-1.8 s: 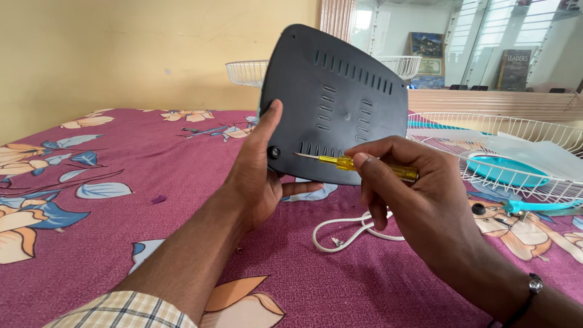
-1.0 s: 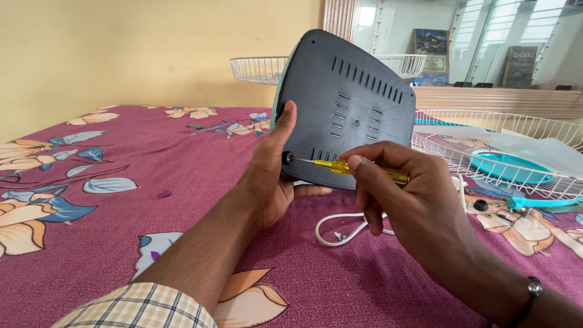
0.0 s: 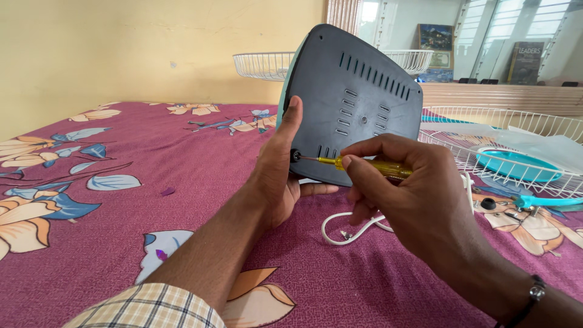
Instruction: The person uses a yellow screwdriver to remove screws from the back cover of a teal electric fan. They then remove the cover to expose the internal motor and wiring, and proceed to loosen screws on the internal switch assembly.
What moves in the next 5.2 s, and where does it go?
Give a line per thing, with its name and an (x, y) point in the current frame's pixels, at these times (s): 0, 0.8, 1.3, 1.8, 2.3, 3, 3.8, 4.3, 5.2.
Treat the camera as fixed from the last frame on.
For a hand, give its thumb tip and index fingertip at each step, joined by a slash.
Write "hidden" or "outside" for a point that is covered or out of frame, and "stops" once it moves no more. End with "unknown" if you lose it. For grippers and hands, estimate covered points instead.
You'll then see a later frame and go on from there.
left hand: (290, 99)/(323, 122) (281, 95)/(328, 121) (282, 96)/(328, 119) (276, 95)/(323, 116) (277, 96)/(323, 117) (280, 97)/(325, 118) (284, 97)/(329, 119) stops
right hand: (355, 166)/(345, 160) (360, 180)/(342, 164) (382, 160)/(367, 175) (373, 166)/(359, 184) (372, 168)/(357, 185) (370, 168)/(361, 189) (375, 186)/(355, 166) (382, 165)/(371, 186) (367, 174)/(361, 164)

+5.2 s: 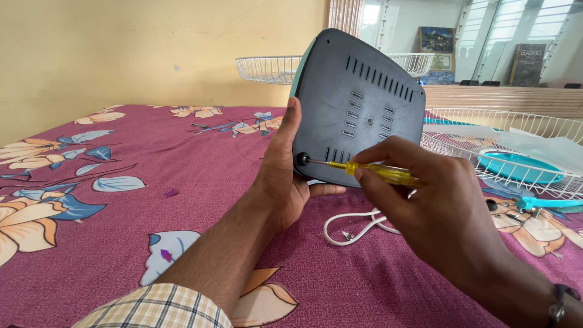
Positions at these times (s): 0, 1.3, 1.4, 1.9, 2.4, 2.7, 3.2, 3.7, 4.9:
yellow screwdriver: (363, 169) (366, 162) (370, 165) (363, 160) (359, 165) (365, 162) (389, 145) (379, 158) (369, 160)
black rubber foot: (302, 159) (307, 147) (305, 146) (301, 140) (305, 144) stops
left hand: (289, 101)/(325, 122) (306, 132)/(320, 129) (303, 132)/(320, 130) stops
right hand: (367, 175)/(362, 165) (381, 159)/(371, 164) (384, 155)/(375, 171) (379, 164)/(370, 169) (378, 165)/(371, 179) (377, 173)/(369, 169) (400, 167)/(391, 145) (400, 150)/(384, 176) (380, 162)/(371, 160)

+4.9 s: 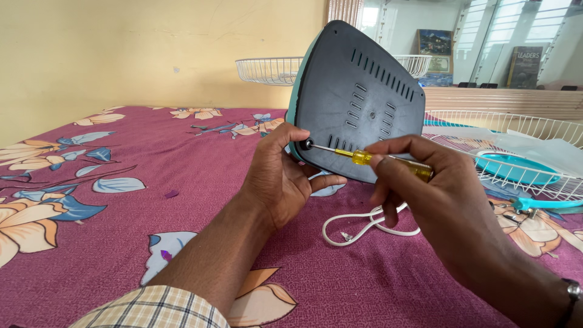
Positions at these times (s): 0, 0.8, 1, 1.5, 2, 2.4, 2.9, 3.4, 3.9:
yellow screwdriver: (368, 159) (377, 156) (374, 154) (369, 157) (384, 154) (374, 157) (370, 157) stops
right hand: (378, 161)/(370, 160) (393, 149)/(379, 162) (394, 147)/(376, 158) (382, 159)/(370, 163) (397, 163)/(389, 154) (393, 142)/(378, 164) (392, 143)/(376, 164) (370, 153)/(364, 161) (373, 181)/(358, 157)

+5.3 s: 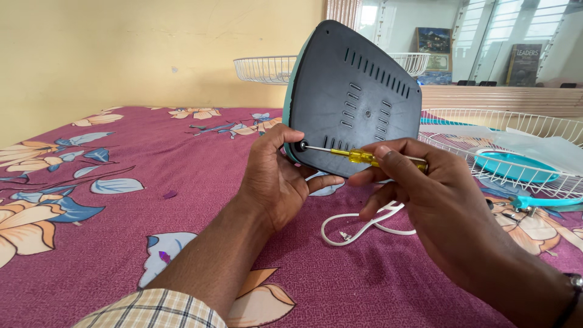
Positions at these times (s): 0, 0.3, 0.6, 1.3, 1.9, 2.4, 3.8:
yellow screwdriver: (366, 158) (364, 164) (404, 146) (404, 235) (395, 234) stops
black rubber foot: (301, 146) (301, 146) (301, 148) (300, 150) (299, 151) (300, 151) (300, 165)
left hand: (295, 129)/(311, 132) (296, 129)/(312, 134) (297, 132)/(313, 133) (296, 115)/(313, 131) (295, 114)/(311, 129) (292, 114)/(311, 127) (300, 120)/(319, 138)
right hand: (386, 148)/(363, 159) (373, 184)/(361, 162) (418, 165)/(405, 134) (418, 238)/(405, 227) (409, 233)/(398, 216) (352, 162)/(343, 150) (303, 175)/(308, 160)

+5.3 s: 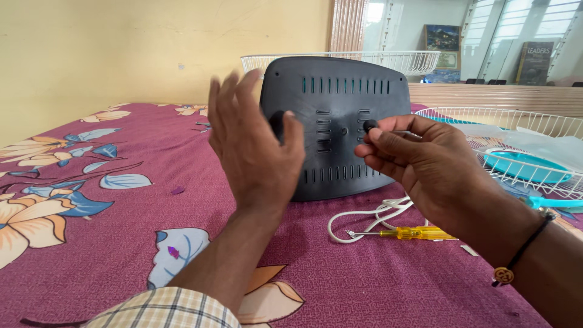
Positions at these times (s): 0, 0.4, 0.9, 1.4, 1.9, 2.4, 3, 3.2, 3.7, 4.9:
black rubber foot: (370, 127) (389, 114) (395, 116) (390, 120) (388, 124) (389, 123) (418, 121) (421, 127) (398, 147) (488, 201)
small silver screw: hidden hidden hidden hidden (386, 124) (386, 126) (368, 110) (370, 111) (389, 123) (407, 139)
left hand: (290, 112)/(252, 70) (383, 117)/(376, 91) (385, 118)/(388, 112) (385, 123)/(384, 114) (385, 128)/(384, 124) (385, 128)/(380, 128) (368, 113)/(363, 113) (370, 112)/(363, 112) (387, 125)/(381, 121) (404, 143)/(401, 143)
right hand: (380, 131)/(380, 135) (397, 117)/(390, 123) (400, 118)/(395, 120) (397, 124)/(388, 129) (397, 125)/(385, 132) (398, 125)/(387, 134) (428, 117)/(420, 128) (432, 125)/(418, 129) (406, 135)/(384, 138) (495, 199)/(498, 200)

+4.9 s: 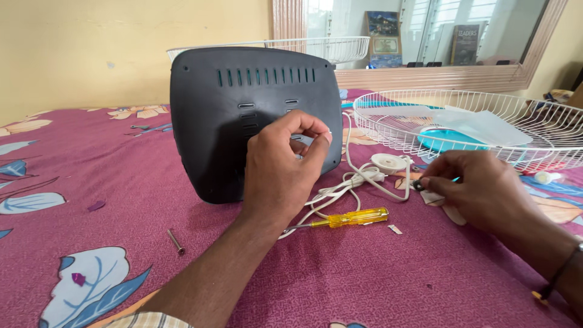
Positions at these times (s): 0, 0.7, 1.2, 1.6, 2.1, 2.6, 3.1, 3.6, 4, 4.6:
small silver screw: (330, 133) (336, 141) (346, 148) (396, 157) (428, 185) hidden hidden hidden hidden hidden
left hand: (326, 137)/(325, 137) (334, 142)/(332, 137) (341, 153)/(339, 146) (340, 160)/(342, 153) (335, 161)/(337, 155) (331, 159)/(333, 152) (242, 92)/(234, 64) (194, 101)/(164, 79) (194, 96)/(166, 86) (184, 101)/(166, 101)
right hand: (424, 182)/(428, 183) (411, 160)/(406, 155) (357, 150)/(343, 154) (403, 158)/(398, 161) (435, 190)/(431, 185) (439, 176)/(436, 177) (375, 204)/(372, 197) (341, 133)/(343, 116) (333, 142)/(337, 123) (335, 145)/(335, 138)

